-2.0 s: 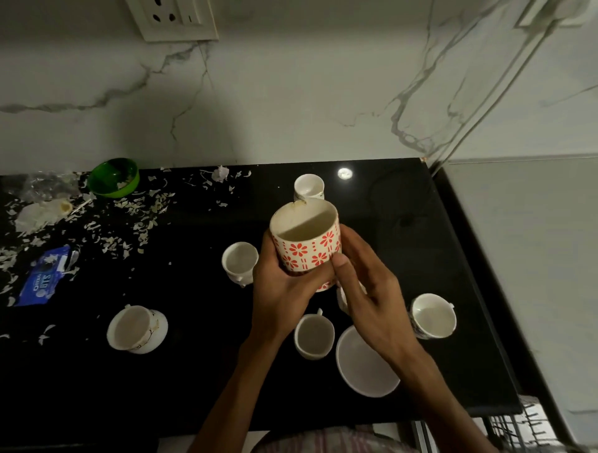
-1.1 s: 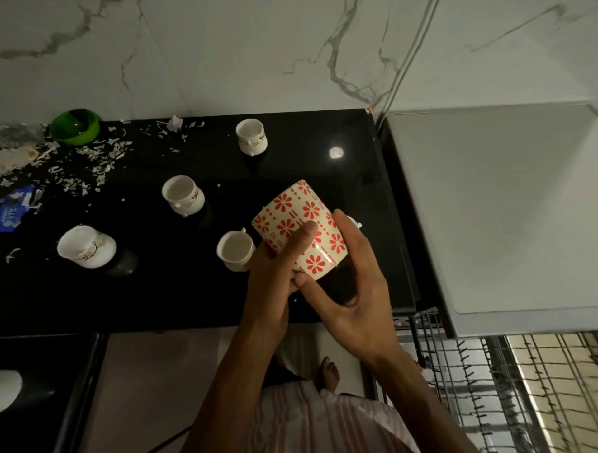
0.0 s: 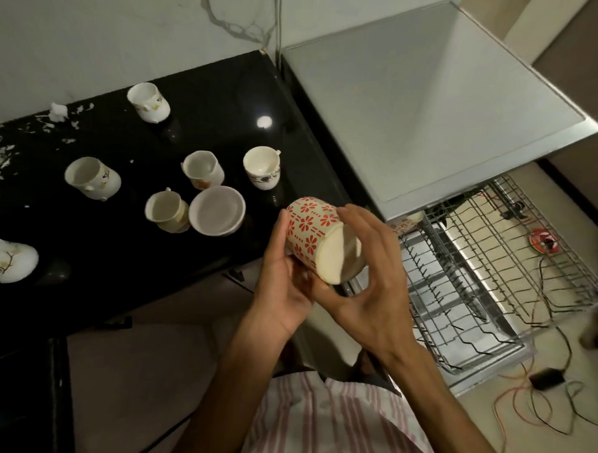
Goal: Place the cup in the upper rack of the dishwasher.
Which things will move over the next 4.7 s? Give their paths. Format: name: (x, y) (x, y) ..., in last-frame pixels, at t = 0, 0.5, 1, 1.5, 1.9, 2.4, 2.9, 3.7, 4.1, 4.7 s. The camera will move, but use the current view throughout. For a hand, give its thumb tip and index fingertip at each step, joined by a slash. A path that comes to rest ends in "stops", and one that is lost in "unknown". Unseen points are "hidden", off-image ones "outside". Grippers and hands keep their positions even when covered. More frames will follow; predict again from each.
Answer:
cream mug with red flowers: (322, 239) (420, 281) (456, 269) (430, 237) (419, 233) (416, 236) (417, 240) stops
left hand: (290, 213)/(327, 225) (404, 265)/(429, 280) (448, 264)/(447, 272) (430, 239)/(414, 232) (420, 236)/(408, 235) (416, 237)/(406, 238) (419, 241)/(403, 237) (419, 236)/(407, 235) (432, 238)/(414, 230) (424, 242)/(405, 227)
right hand: (309, 273)/(341, 214) (426, 309)/(461, 252) (444, 280)/(472, 249) (423, 245)/(444, 222) (414, 241)/(432, 221) (413, 243)/(430, 221) (413, 246)/(430, 227) (414, 250)/(436, 228) (437, 249)/(450, 235) (439, 241)/(443, 221)

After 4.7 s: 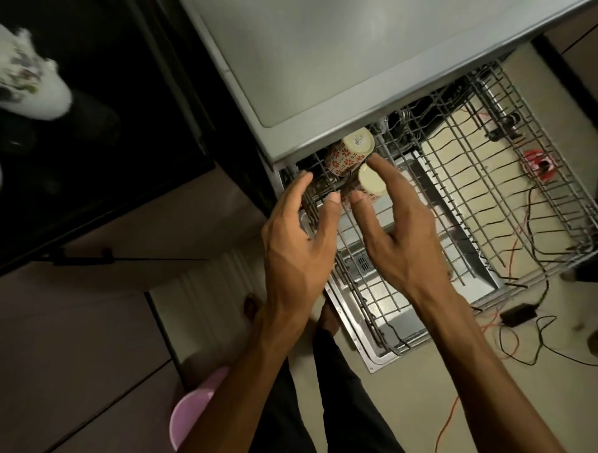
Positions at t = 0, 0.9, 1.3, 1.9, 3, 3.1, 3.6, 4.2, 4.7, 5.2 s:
small white cup with dark floral band: (28, 78) (28, 78) (28, 78) (28, 78) (50, 112) (61, 121) (119, 155) (306, 246) (395, 276) (397, 239)
left hand: (331, 197)/(305, 170) (42, 165)/(28, 141) outside outside (26, 184)/outside (46, 187)/outside (111, 191)/(41, 119) (307, 238)/(331, 243) (382, 267)/(391, 282) (409, 251)/(376, 232)
right hand: (357, 193)/(369, 155) (31, 153)/(66, 77) outside outside outside outside (23, 191)/(39, 122) (289, 322)/(314, 231) (382, 318)/(409, 259) (390, 252)/(412, 218)

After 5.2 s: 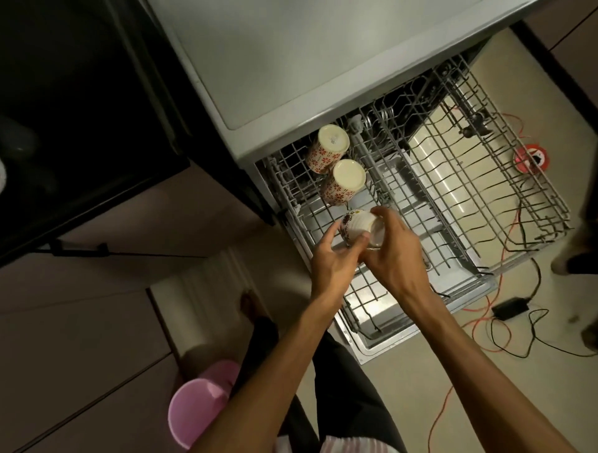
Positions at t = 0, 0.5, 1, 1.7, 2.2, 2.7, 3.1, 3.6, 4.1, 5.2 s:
small white cup with dark floral band: (362, 229) (359, 214) stops
left hand: (368, 239)/(343, 223) (362, 220)/(348, 212) (360, 214)/(351, 215) (365, 214)/(347, 209) (365, 213)/(356, 215) (352, 214)/(340, 211) (348, 226)/(348, 213) (345, 213)/(339, 192) (322, 209)/(318, 185) (26, 208)/(6, 174)
right hand: (351, 240)/(372, 209) (354, 218)/(364, 194) (353, 214)/(357, 195) (356, 220)/(363, 194) (354, 220)/(360, 195) (351, 228)/(369, 193) (350, 223)/(366, 195) (361, 204)/(375, 190) (354, 190)/(362, 169) (24, 189)/(59, 135)

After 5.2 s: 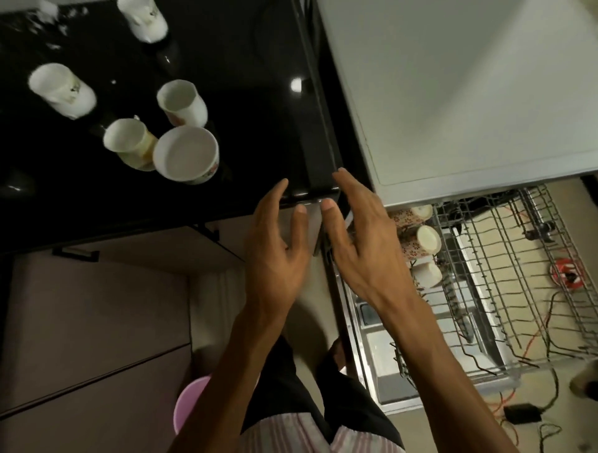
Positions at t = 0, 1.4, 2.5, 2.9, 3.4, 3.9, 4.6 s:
rounded white cup with branch pattern: hidden outside outside outside outside outside (114, 150)
left hand: (297, 208)/(280, 181) (34, 152)/(4, 134) outside outside outside outside (62, 131)/(90, 133)
right hand: (325, 201)/(332, 171) (21, 137)/(31, 104) outside outside outside outside (85, 187)/(100, 110)

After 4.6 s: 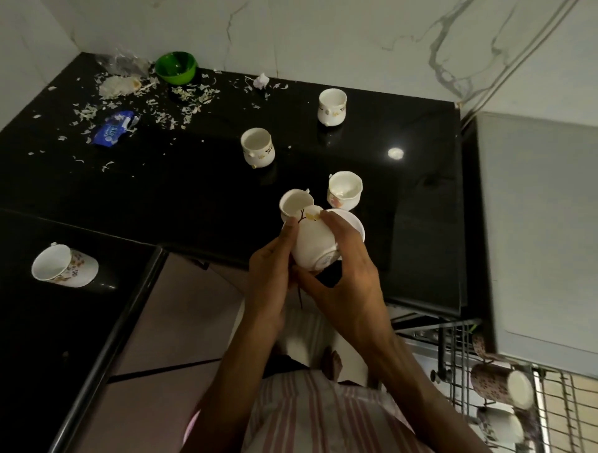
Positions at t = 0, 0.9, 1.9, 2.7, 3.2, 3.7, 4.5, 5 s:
rounded white cup with branch pattern: (315, 241) (368, 300) outside outside outside outside outside outside
left hand: (298, 225)/(310, 227) (351, 280)/(369, 285) outside outside outside outside outside outside
right hand: (294, 270)/(326, 216) (340, 317)/(389, 283) outside outside outside outside outside outside

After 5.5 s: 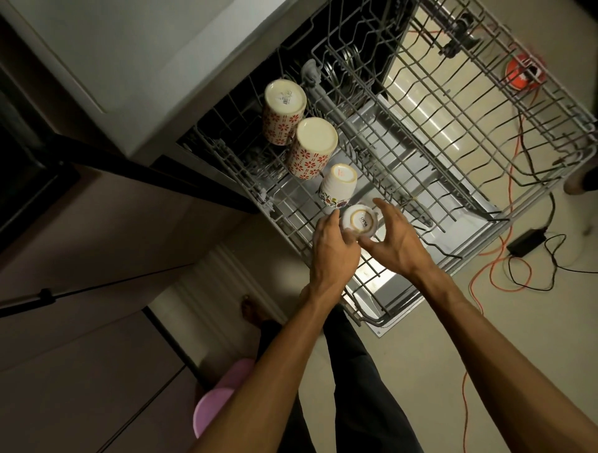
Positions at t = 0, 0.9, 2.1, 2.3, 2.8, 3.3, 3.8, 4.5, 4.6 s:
rounded white cup with branch pattern: (359, 222) (347, 230) (347, 230) (347, 230) (347, 230) (347, 230) hidden hidden hidden
left hand: (350, 230)/(341, 206) (264, 216)/(239, 174) outside outside unknown
right hand: (353, 235)/(376, 198) (297, 191)/(307, 150) outside unknown

